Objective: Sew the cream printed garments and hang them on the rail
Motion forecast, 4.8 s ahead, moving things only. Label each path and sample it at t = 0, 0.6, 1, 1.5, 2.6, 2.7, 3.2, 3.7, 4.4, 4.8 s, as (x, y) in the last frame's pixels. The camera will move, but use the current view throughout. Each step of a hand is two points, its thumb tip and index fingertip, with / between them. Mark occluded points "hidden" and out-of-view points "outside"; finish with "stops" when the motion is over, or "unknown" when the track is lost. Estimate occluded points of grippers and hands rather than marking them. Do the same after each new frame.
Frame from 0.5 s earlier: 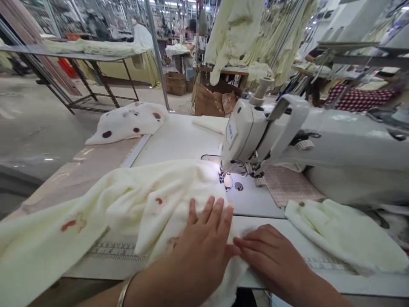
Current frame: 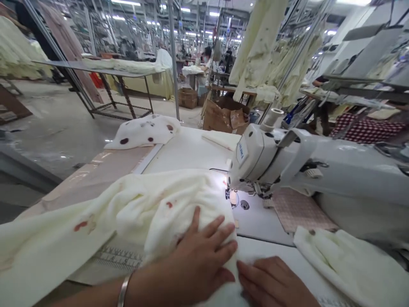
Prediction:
cream printed fleece garment: (137, 220) (146, 213) (146, 213) (145, 214) (145, 205) (147, 205) (144, 192) (142, 180) (126, 210) (123, 227)
left hand: (235, 276)/(239, 246) (230, 268)/(230, 263) (226, 266)/(227, 260) (232, 270)/(234, 250) (226, 251)/(230, 234) (225, 244)/(229, 230) (223, 216)/(222, 216) (223, 192)/(219, 192) (229, 289)/(234, 256) (216, 212)/(213, 214)
right hand: (253, 283)/(240, 280) (252, 279)/(240, 274) (254, 273)/(240, 267) (240, 246)/(231, 242) (239, 254)/(231, 252) (241, 248)/(229, 245) (236, 221)/(229, 221) (236, 210)/(227, 208) (225, 287)/(214, 254) (243, 290)/(247, 286)

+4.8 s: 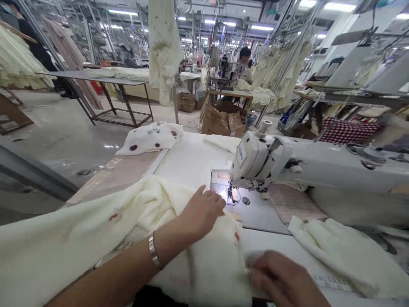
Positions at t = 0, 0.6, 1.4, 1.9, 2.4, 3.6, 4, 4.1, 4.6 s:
cream printed fleece garment: (144, 222) (130, 232) (145, 251) (122, 268) (145, 236) (154, 206) (157, 205) (158, 204) (159, 200)
left hand: (221, 207)/(219, 209) (221, 260)/(225, 266) (214, 188)/(218, 192) (166, 189)/(169, 191) (215, 196)/(218, 198) (229, 214)/(232, 198) (227, 222)/(229, 221) (226, 220)/(231, 218) (224, 205)/(230, 204)
right hand: (247, 269)/(251, 267) outside/(222, 245) (223, 262)/(224, 250) (193, 269)/(192, 261) (242, 269)/(227, 252) (250, 197)/(248, 199) (237, 239)/(229, 237) (236, 243)/(227, 240) (236, 223)/(229, 220)

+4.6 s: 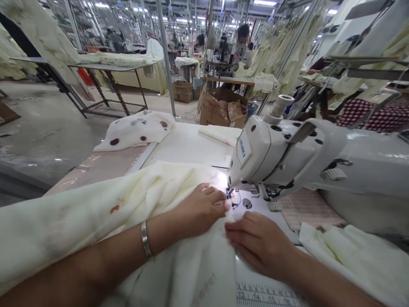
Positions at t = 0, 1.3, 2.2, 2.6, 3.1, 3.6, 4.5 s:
cream printed fleece garment: (137, 209) (146, 176) (93, 246) (130, 226) (126, 223) (127, 213) (132, 206)
left hand: (221, 212)/(228, 209) (224, 172)/(228, 165) (211, 228)/(204, 231) (216, 232)/(220, 232) (224, 212)/(225, 197) (224, 212)/(227, 200) (228, 211)/(224, 216)
right hand: (236, 236)/(227, 231) (253, 202)/(250, 204) (226, 230)/(226, 222) (237, 228)/(235, 234) (238, 231)/(235, 235) (234, 220)/(233, 226) (238, 215)/(233, 216)

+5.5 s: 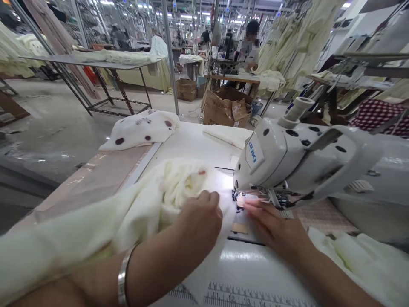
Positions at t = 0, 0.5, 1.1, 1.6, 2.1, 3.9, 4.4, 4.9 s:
cream printed fleece garment: (137, 220) (133, 216) (10, 216) hidden hidden hidden hidden hidden
cream printed fleece garment: hidden hidden hidden hidden (152, 263) (130, 304) (173, 295) (184, 275)
left hand: (211, 212)/(215, 211) (229, 207)/(223, 206) outside unknown
right hand: (252, 216)/(243, 209) (239, 225)/(231, 219) (248, 245)/(233, 240) unknown

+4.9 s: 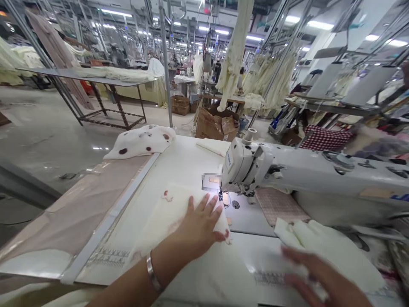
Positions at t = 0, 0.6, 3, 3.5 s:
cream printed fleece garment: (182, 256) (151, 258) (162, 236) (162, 225)
small cream fabric piece: (329, 256) (277, 256) (213, 260) (210, 250)
left hand: (229, 235)/(224, 208) (203, 228)/(212, 220) (230, 235)/(226, 215) (225, 221)/(225, 204)
right hand: (286, 273)/(279, 261) (279, 232)/(268, 225) unknown

